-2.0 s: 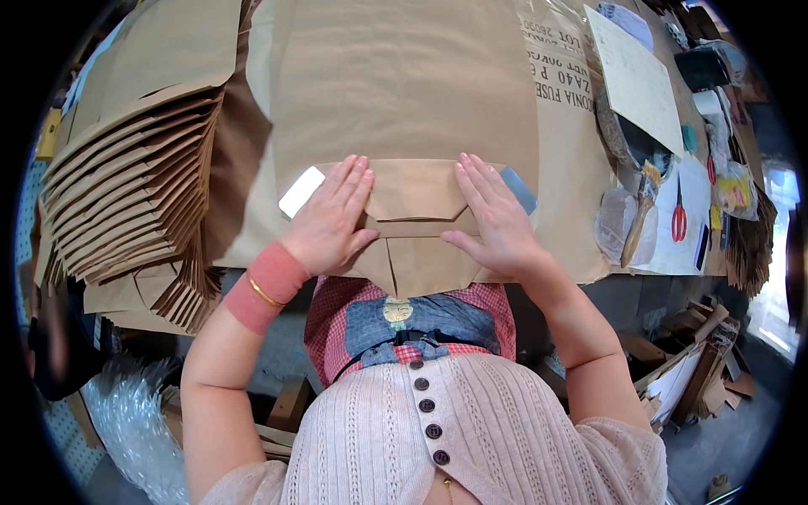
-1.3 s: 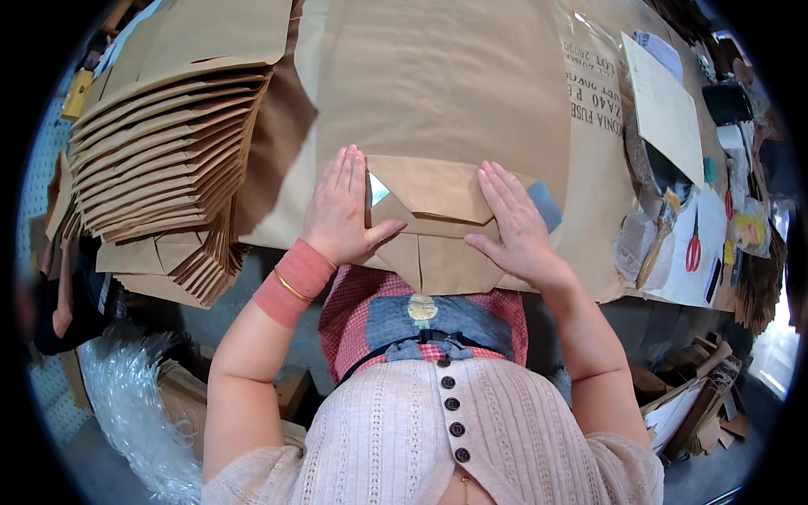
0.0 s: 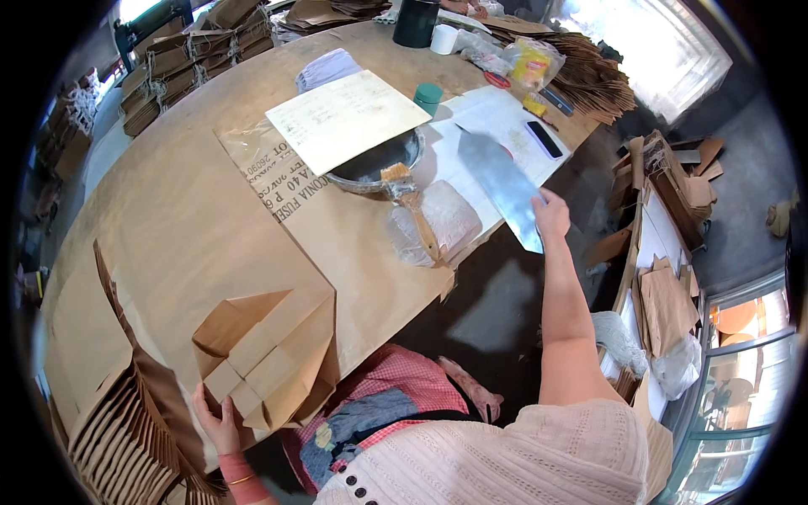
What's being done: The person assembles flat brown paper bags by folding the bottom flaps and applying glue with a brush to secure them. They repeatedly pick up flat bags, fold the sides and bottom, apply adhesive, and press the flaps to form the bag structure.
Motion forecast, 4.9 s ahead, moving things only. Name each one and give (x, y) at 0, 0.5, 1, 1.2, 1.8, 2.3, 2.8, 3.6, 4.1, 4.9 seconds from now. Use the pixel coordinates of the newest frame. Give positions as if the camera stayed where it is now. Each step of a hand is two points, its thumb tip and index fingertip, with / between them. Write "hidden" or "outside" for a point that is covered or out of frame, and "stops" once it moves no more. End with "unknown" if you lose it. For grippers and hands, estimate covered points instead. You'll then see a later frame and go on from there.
brown paper bag: (221, 288) (233, 307) (233, 326) (235, 330) (234, 322) (237, 333) (245, 342) (237, 329) (233, 312) (231, 297)
flat metal plate: (502, 187) (463, 202) stops
wooden-handled glue brush: (414, 212) (414, 212) (414, 212) (414, 212) (414, 212) (414, 212) (414, 212) (414, 212) (414, 212) (402, 144)
left hand: (225, 402)/(201, 384) (210, 385)/(197, 368) (246, 390)/(229, 368) (274, 389)/(230, 359) (228, 349)/(203, 342) (212, 354)/(214, 339) (215, 333)/(210, 323) (240, 394)/(240, 371) (252, 393)/(236, 370) (261, 415)/(236, 380)
right hand: (529, 197)/(536, 189) (365, 270)/(353, 253) (304, 328)/(274, 315) (299, 361)/(262, 327) (276, 294)/(268, 283) (231, 383)/(243, 379) (297, 371)/(288, 344) (335, 322)/(318, 319) (312, 304)/(303, 301) (404, 119)/(415, 126)

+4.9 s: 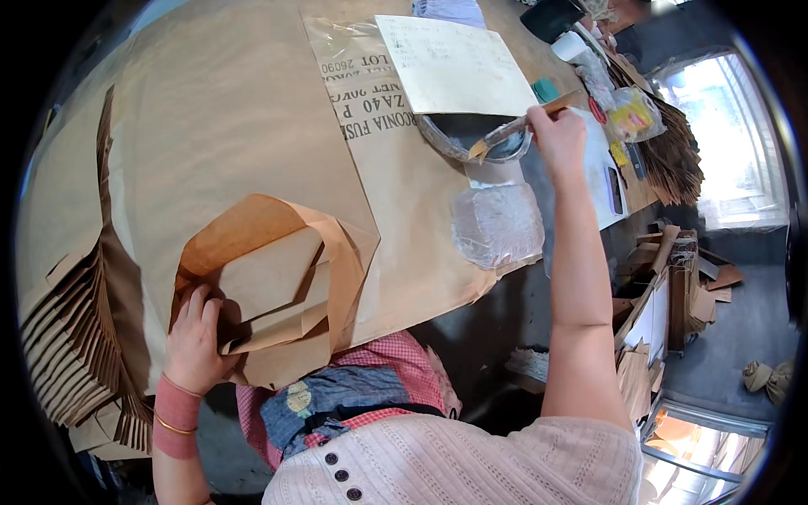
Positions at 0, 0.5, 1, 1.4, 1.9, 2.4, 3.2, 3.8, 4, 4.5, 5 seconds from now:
brown paper bag: (246, 202) (240, 204) (245, 206) (229, 247) (230, 255) (240, 255) (246, 253) (242, 255) (247, 247) (245, 256) (251, 242)
wooden-handled glue brush: (515, 129) (522, 123) (529, 127) (280, 296) (301, 262) (281, 312) (288, 298) (332, 289) (325, 185) (275, 214) (260, 218)
left hand: (232, 351)/(217, 304) (230, 360)/(212, 322) (241, 360)/(198, 278) (245, 355)/(194, 262) (252, 346)/(212, 268) (242, 353)/(218, 324) (222, 300)/(216, 299) (220, 284)/(216, 290) (230, 288)/(231, 293) (222, 301)/(198, 267) (236, 299)/(222, 255)
right hand: (535, 108)/(538, 120) (527, 111)/(531, 118) (543, 113)/(535, 115) (308, 259)/(303, 257) (298, 253)/(297, 257) (311, 305)/(293, 293) (290, 287)/(291, 288) (344, 268)/(340, 264) (364, 190)/(341, 174) (320, 204)/(289, 204) (290, 200)/(267, 209)

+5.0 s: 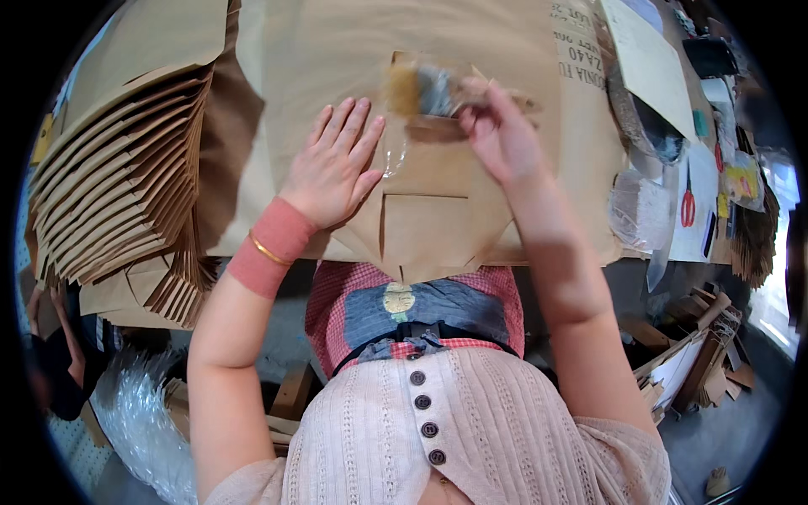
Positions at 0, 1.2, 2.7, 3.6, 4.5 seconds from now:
brown paper bag: (417, 120) (416, 114) (414, 101) (410, 96) (425, 132)
wooden-handled glue brush: (461, 98) (404, 299) (423, 103) (645, 204) (655, 204)
left hand: (372, 172)/(375, 121) (376, 141)/(380, 118) (368, 169)/(356, 142) (341, 143)/(341, 114) (328, 209)/(365, 182)
right hand: (490, 96)/(461, 94) (432, 299)/(411, 282) (419, 92)/(422, 87) (605, 212)/(605, 182) (516, 230)/(490, 197)

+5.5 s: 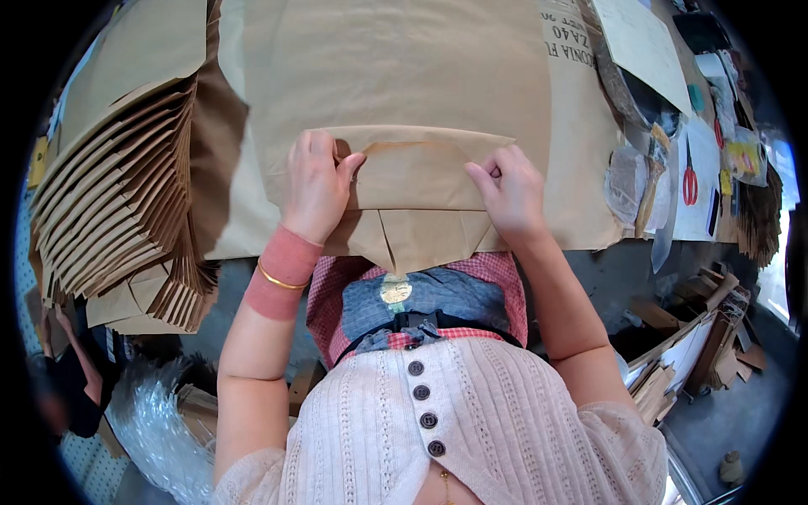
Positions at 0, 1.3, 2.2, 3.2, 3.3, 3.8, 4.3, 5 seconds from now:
brown paper bag: (404, 107) (289, 13) (140, 49) stops
brown paper bag: (423, 237) (423, 237) (389, 101) (396, 128) (394, 123) (398, 120) (399, 114) (400, 125)
left hand: (356, 152)/(335, 158) (324, 94)/(307, 93) (311, 153)/(303, 140) (364, 213)/(331, 143) (348, 212)/(312, 143) (359, 133)/(338, 107) (345, 103)/(352, 89) (393, 197)/(392, 194)
right hand: (468, 161)/(487, 172) (487, 193)/(492, 136) (512, 141)/(515, 129) (421, 210)/(432, 139) (454, 201)/(469, 137) (480, 128)/(479, 113) (338, 181)/(354, 186) (455, 207)/(458, 183)

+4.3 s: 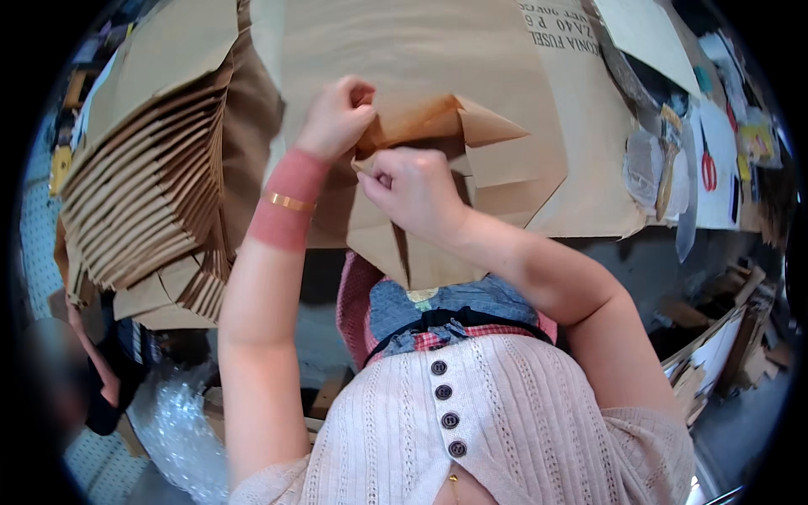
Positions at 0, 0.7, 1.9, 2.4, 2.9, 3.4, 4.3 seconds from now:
brown paper bag: (417, 114) (418, 126) (414, 114) (418, 77) (403, 68) (409, 75) (412, 112)
wooden-handled glue brush: (669, 160) (669, 160) (669, 160) (670, 156) (672, 89) (700, 100) (518, 140)
left hand: (367, 107)/(372, 95) (416, 192)/(416, 190) (363, 204)/(380, 158) (375, 220)/(379, 162) (349, 234)/(344, 163) (369, 250)/(350, 137) (397, 224)/(376, 127)
right hand: (363, 176)/(379, 181) (476, 200)/(478, 177) (504, 160)/(513, 158) (668, 197)/(656, 162) (664, 80)/(665, 88) (713, 91)/(706, 92) (515, 137)/(516, 137)

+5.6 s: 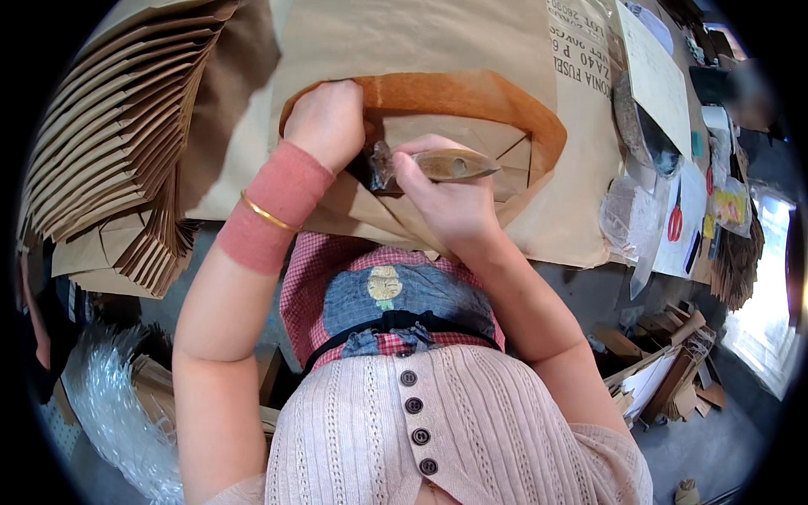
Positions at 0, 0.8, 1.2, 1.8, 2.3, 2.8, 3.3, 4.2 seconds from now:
brown paper bag: (423, 107) (427, 98) (415, 111) (429, 94) (430, 101) (420, 98) (428, 118) (427, 76)
wooden-handled glue brush: (427, 167) (496, 91) (482, 89) (484, 199) (460, 290) (402, 279) (482, 285) (488, 52)
left hand: (364, 123)/(351, 117) (419, 161)/(420, 146) (373, 143)/(361, 94) (378, 157)/(380, 92) (377, 146)/(381, 84) (376, 120)/(384, 95) (372, 118)/(383, 93) (366, 132)/(354, 104)
right hand: (410, 160)/(412, 165) (528, 107)/(500, 82) (523, 105)/(494, 84) (504, 200)/(487, 185) (458, 298)/(450, 284) (418, 285)/(398, 269) (479, 294)/(477, 271) (464, 48)/(462, 48)

